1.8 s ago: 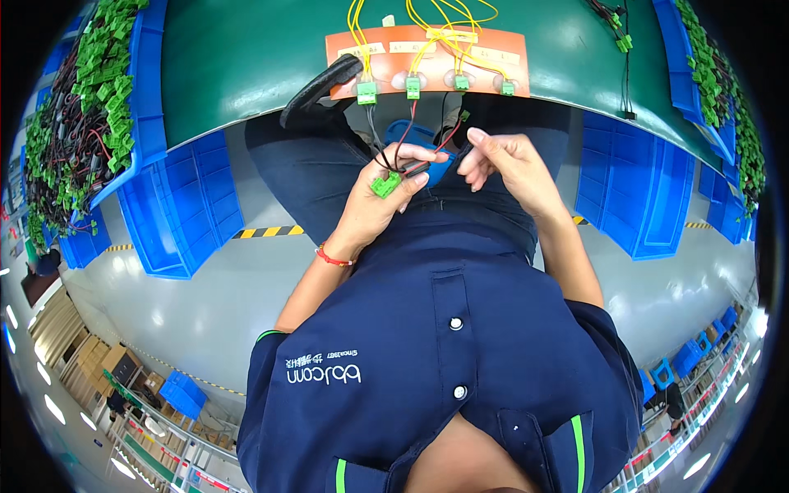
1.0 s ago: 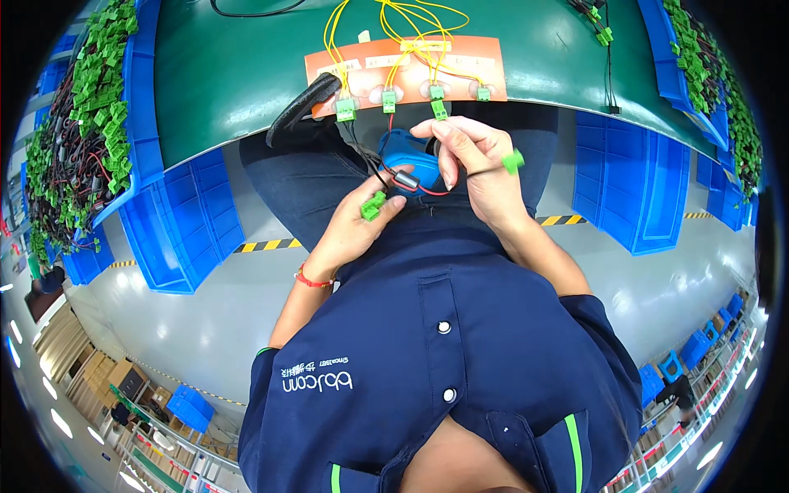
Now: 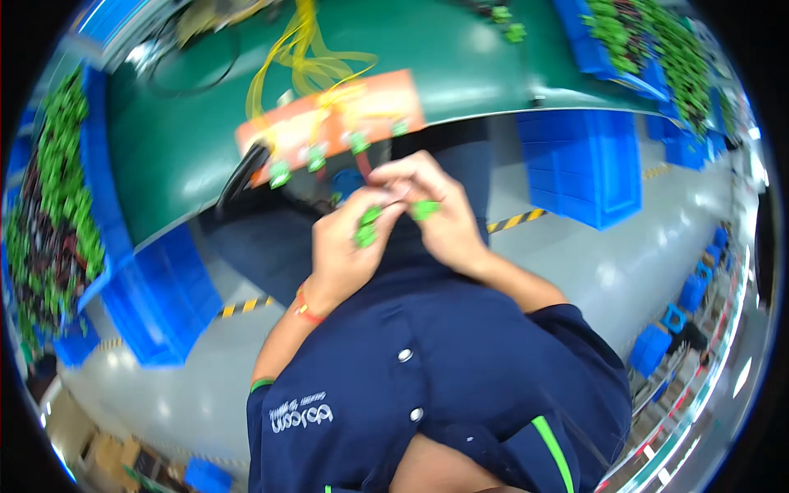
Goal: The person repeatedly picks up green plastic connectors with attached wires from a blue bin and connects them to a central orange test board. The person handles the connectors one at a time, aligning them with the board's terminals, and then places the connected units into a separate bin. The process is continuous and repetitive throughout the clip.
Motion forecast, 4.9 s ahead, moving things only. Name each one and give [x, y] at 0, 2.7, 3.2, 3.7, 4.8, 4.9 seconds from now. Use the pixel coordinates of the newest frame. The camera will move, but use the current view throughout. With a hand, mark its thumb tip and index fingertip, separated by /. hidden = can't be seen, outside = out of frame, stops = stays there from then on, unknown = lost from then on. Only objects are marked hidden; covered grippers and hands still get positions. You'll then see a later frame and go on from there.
bunch of wire harnesses with green connectors: [367, 227] hidden [231, 487] [169, 483] [270, 207] [269, 204]
red-black wire harness with green connectors: [357, 187] [351, 218] [339, 196] [346, 196] [348, 187] [351, 200]
right hand: [396, 189]/[380, 179] [401, 174]/[394, 200] [380, 181]/[369, 157] [347, 241]/[343, 245] [427, 172]/[412, 171] [416, 185]/[406, 170]

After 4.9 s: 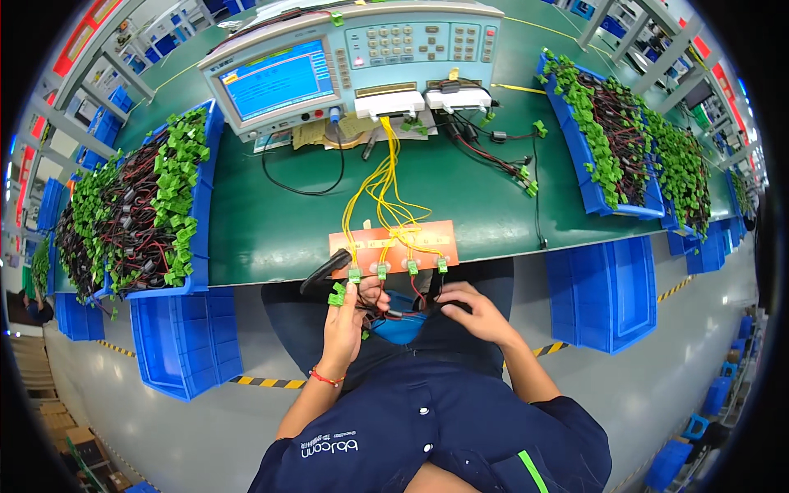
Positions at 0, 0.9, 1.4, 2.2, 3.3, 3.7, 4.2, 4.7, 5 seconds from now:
bunch of wire harnesses with green connectors: [338, 295] [363, 322] [353, 327] [350, 322] [354, 304] [353, 301] [346, 307] [335, 312] [332, 310]
red-black wire harness with green connectors: [396, 311] [373, 317] [365, 321] [363, 309] [366, 290] [367, 288] [354, 292] [342, 299] [338, 295]
red-black wire harness with green connectors: hidden hidden [636, 122] [556, 144] [397, 314] [388, 316] [388, 307] [376, 307] [378, 313]
left hand: [349, 284]/[377, 280] [393, 319]/[412, 326] [385, 321]/[402, 327] [378, 306]/[407, 307] [374, 286]/[393, 292] [375, 286]/[392, 295] [369, 287]/[384, 285] [359, 293]/[366, 294] [355, 286]/[364, 285]
right hand: [448, 306]/[442, 294] [623, 146]/[615, 136] [638, 122]/[640, 116] [570, 165]/[572, 156] [410, 329]/[410, 312] [402, 334]/[393, 325] [402, 311]/[395, 306] [385, 323]/[379, 309] [392, 331]/[385, 327]

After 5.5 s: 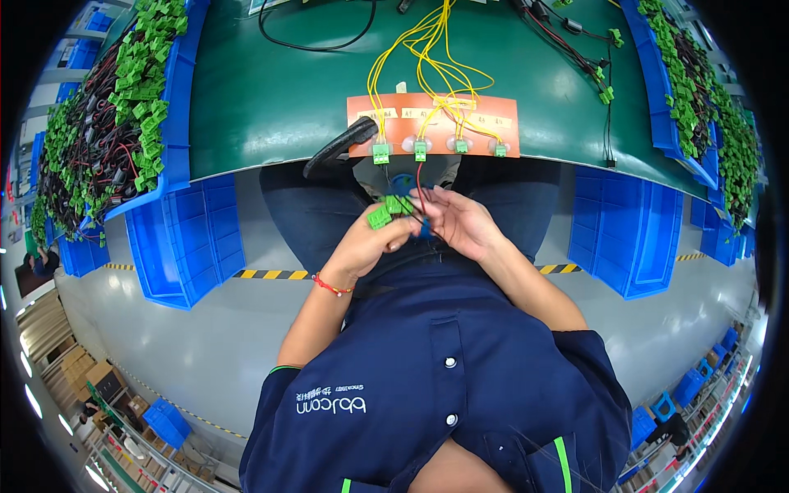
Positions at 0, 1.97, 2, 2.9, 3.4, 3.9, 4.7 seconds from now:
bunch of wire harnesses with green connectors: [381, 216] [381, 266] [381, 265] [382, 265] [389, 263] [401, 248] [364, 192]
red-black wire harness with green connectors: [398, 206] [396, 265] [396, 265] [398, 265] [404, 264] [417, 247] [372, 176]
red-black wire harness with green connectors: [417, 210] [412, 238] [413, 237] [428, 229] [430, 223] [425, 207] [433, 207]
left hand: [416, 218]/[427, 212] [417, 284]/[430, 281] [417, 284]/[430, 281] [418, 288]/[431, 290] [426, 289]/[437, 290] [440, 268]/[453, 272] [398, 166]/[428, 167]
right hand: [441, 186]/[418, 191] [468, 172]/[439, 174] [468, 170]/[439, 172] [496, 174]/[506, 211] [498, 162]/[501, 202] [521, 206]/[504, 225] [488, 202]/[483, 190]

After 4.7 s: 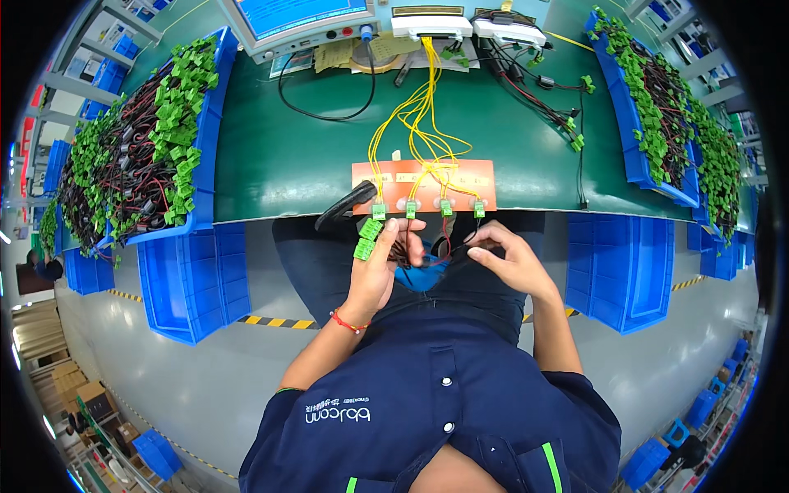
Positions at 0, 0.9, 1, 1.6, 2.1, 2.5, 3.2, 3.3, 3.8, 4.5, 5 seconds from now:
bunch of wire harnesses with green connectors: [366, 243] [267, 296] [138, 330] [141, 117] hidden hidden hidden hidden hidden hidden hidden
red-black wire harness with green connectors: [372, 229] [274, 294] [141, 326] [144, 113] hidden hidden hidden hidden hidden hidden hidden
red-black wire harness with green connectors: [425, 256] [311, 309] [182, 308] [143, 123] hidden hidden hidden hidden hidden hidden hidden
red-black wire harness with green connectors: hidden hidden hidden hidden [457, 243] [413, 253] [395, 265] [401, 264] stops
left hand: [394, 221]/[420, 222] [260, 296]/[279, 304] [122, 329]/[136, 321] [169, 95]/[158, 82] [167, 130]/[157, 114] [403, 244]/[416, 233] [357, 221]/[393, 227] [361, 225]/[391, 224] [383, 237]/[402, 252] [376, 226]/[392, 253] [380, 225]/[395, 253]
right hand: [474, 251]/[470, 241] [677, 170]/[680, 149] [677, 162]/[675, 147] [741, 184]/[738, 173] [474, 242]/[455, 233] [415, 268]/[415, 258] [418, 254]/[405, 251] [423, 251]/[413, 240] [424, 234]/[408, 234] [417, 227]/[396, 236] [417, 226]/[396, 235]

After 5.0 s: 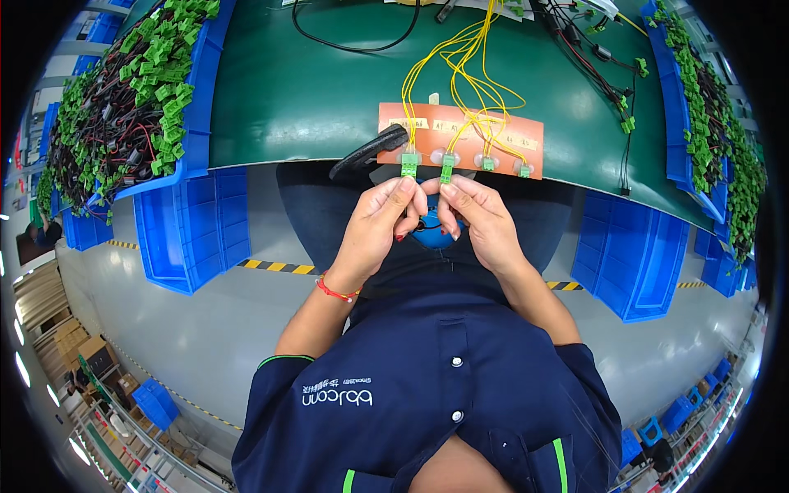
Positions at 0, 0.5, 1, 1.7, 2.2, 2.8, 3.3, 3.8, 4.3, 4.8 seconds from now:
red-black wire harness with green connectors: [425, 219] [420, 215] [424, 215] [438, 221] [448, 205] [434, 249] [425, 237] [431, 225] [434, 230] [430, 241]
left hand: [406, 178]/[420, 212] [406, 172]/[414, 187] [423, 209]/[425, 192] [445, 229]/[457, 217] [404, 201]/[415, 186] [450, 266]/[453, 262] [431, 245]/[437, 234] [428, 229]/[436, 213] [454, 236]/[462, 224] [453, 249]/[460, 238]
right hand: [449, 184]/[422, 191] [452, 184]/[430, 203] [452, 177]/[426, 193] [486, 199]/[467, 209] [520, 197]/[499, 197] [513, 212]/[487, 192] [491, 188]/[469, 188] [488, 180]/[467, 181] [485, 211]/[467, 214] [495, 207]/[485, 195]

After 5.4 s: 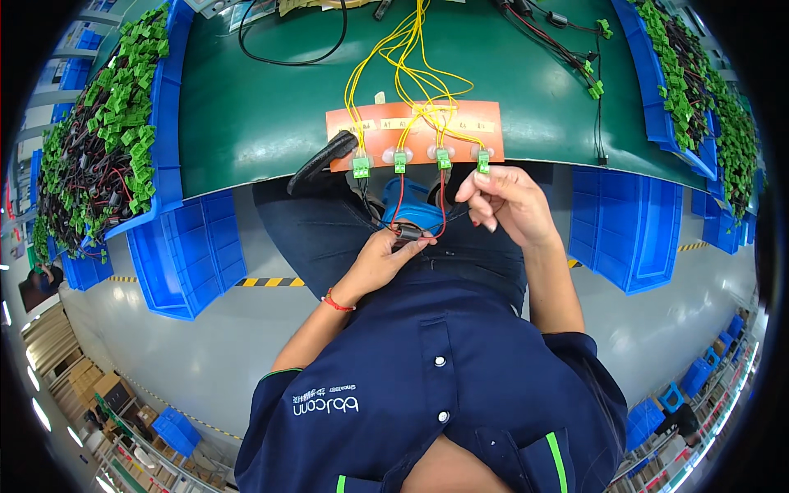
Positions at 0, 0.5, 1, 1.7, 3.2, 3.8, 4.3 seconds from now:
red-black wire harness with green connectors: [409, 230] [420, 210] [422, 205] [413, 226] [385, 232] [370, 211] [371, 192]
red-black wire harness with green connectors: hidden hidden hidden hidden [743, 192] [415, 235] [408, 246]
left hand: [425, 242]/[429, 237] [425, 210]/[442, 212] [407, 204]/[411, 183] [384, 181]/[397, 206] [419, 222]/[443, 227] [391, 192]/[421, 189] [390, 172]/[427, 186]
right hand: [482, 172]/[462, 197] [455, 242]/[440, 229] [494, 206]/[463, 218] [446, 196]/[424, 207] [746, 190]/[738, 168] [424, 260]/[422, 246] [421, 308]/[401, 298]

